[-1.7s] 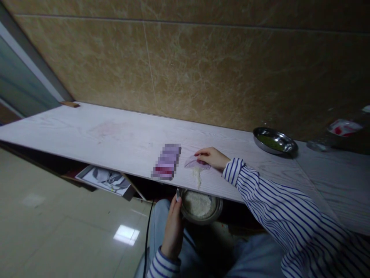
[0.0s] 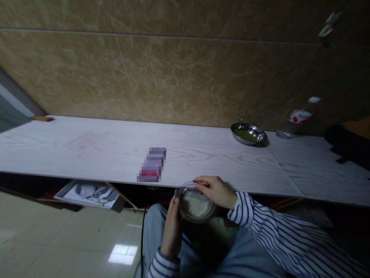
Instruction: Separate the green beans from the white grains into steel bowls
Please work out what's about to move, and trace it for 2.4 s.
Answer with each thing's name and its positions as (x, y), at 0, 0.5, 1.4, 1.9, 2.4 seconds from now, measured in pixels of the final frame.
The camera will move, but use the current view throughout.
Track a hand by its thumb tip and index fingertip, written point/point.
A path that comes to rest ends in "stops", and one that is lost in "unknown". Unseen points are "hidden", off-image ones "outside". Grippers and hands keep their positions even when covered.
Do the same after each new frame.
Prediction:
steel bowl of white grains: (196, 204) (209, 206) (208, 207) (215, 203) (225, 198)
clear purple plastic scraper: (193, 188) (223, 177) (212, 173) (229, 188) hidden
left hand: (177, 198)/(180, 191) (189, 197)/(191, 191) (187, 198)/(189, 192) unknown
right hand: (195, 185)/(190, 182) (225, 173)/(221, 169) (214, 168)/(210, 165) (234, 183)/(230, 179) (256, 181)/(250, 193)

